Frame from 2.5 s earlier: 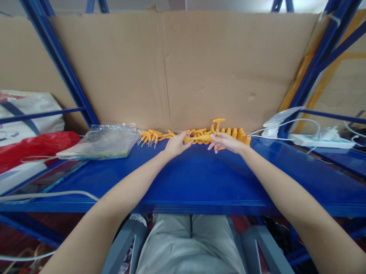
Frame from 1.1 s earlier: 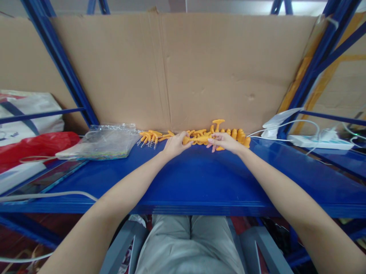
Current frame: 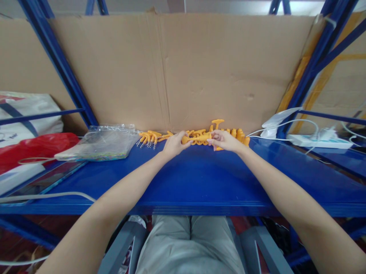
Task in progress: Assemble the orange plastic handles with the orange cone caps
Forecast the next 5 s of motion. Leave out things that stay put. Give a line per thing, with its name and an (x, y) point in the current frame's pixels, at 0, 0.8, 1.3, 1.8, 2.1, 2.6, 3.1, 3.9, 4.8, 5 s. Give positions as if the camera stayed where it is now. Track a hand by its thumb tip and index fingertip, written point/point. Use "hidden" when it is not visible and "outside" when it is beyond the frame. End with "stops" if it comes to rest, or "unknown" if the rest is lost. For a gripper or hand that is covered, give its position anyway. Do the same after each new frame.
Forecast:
orange T-shaped corkscrew handle: (186, 139) (189, 140) (190, 141) (192, 142) (193, 143) stops
orange cone cap: (203, 138) (207, 140) (207, 142) (207, 141) (206, 143) stops
left hand: (191, 141)/(187, 137) (193, 142)/(190, 138) (195, 143)/(190, 140) (200, 143)/(194, 141) (200, 145)/(194, 143) (200, 145)/(197, 141) (201, 144)/(194, 143) (199, 144)/(197, 140) (197, 147)/(195, 143) (197, 147)/(195, 143)

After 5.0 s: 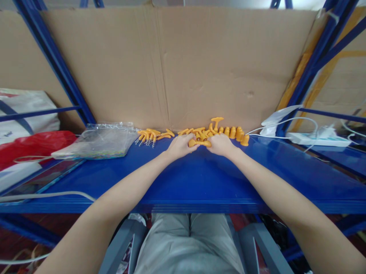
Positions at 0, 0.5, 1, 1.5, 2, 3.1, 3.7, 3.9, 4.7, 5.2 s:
orange T-shaped corkscrew handle: (193, 143) (194, 142) (194, 141) (188, 138) (195, 122) hidden hidden hidden hidden hidden
orange cone cap: (207, 143) (207, 142) (207, 142) (204, 139) (208, 130) hidden hidden hidden hidden hidden
orange T-shaped corkscrew handle: (169, 132) (169, 132) (169, 132) (169, 132) (169, 132) (169, 132) (169, 132) (169, 132) (167, 134) (168, 143)
left hand: (197, 145)/(195, 141) (198, 144)/(195, 139) (199, 143)/(196, 138) (191, 139)/(190, 136) (181, 135)/(182, 126) (167, 141)/(164, 136) (163, 142)/(165, 138) (165, 141)/(164, 138) (162, 136)/(164, 135) (167, 128)/(168, 130)
right hand: (207, 143)/(209, 142) (209, 142)/(211, 142) (208, 142)/(210, 141) (207, 142)/(205, 138) (209, 136)/(209, 130) (215, 138)/(219, 130) (227, 139)/(224, 131) (227, 139)/(224, 131) (222, 132)/(220, 129) (225, 124)/(226, 120)

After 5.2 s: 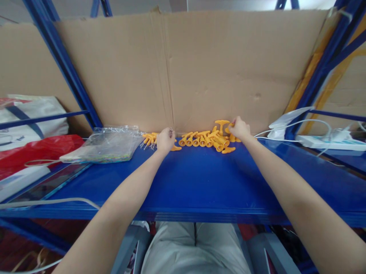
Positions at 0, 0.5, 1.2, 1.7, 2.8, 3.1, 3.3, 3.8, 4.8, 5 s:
orange T-shaped corkscrew handle: (175, 148) (176, 145) (184, 139) (191, 140) (191, 142) (197, 143) (198, 143) (200, 144) stops
orange cone cap: (229, 129) (214, 151) (213, 145) (216, 141) (215, 141) (212, 142) stops
left hand: (172, 131)/(173, 134) (177, 144)/(173, 145) (182, 139)/(185, 137) (189, 142)/(191, 143) (189, 143)/(191, 144) (193, 144)/(195, 145) (196, 145)/(197, 144) stops
right hand: (231, 127)/(232, 122) (214, 148)/(213, 148) (212, 149)/(211, 145) (214, 144)/(213, 140) (213, 144)/(208, 141) (209, 145)/(204, 140) stops

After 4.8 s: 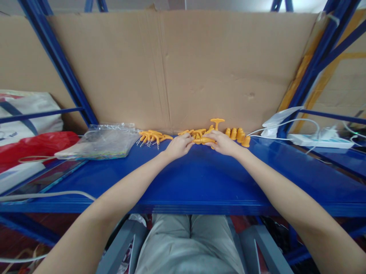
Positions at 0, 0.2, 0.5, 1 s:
right hand: (205, 142)/(200, 138) (204, 143)/(199, 139) (206, 144)/(202, 133) (205, 136)/(207, 141)

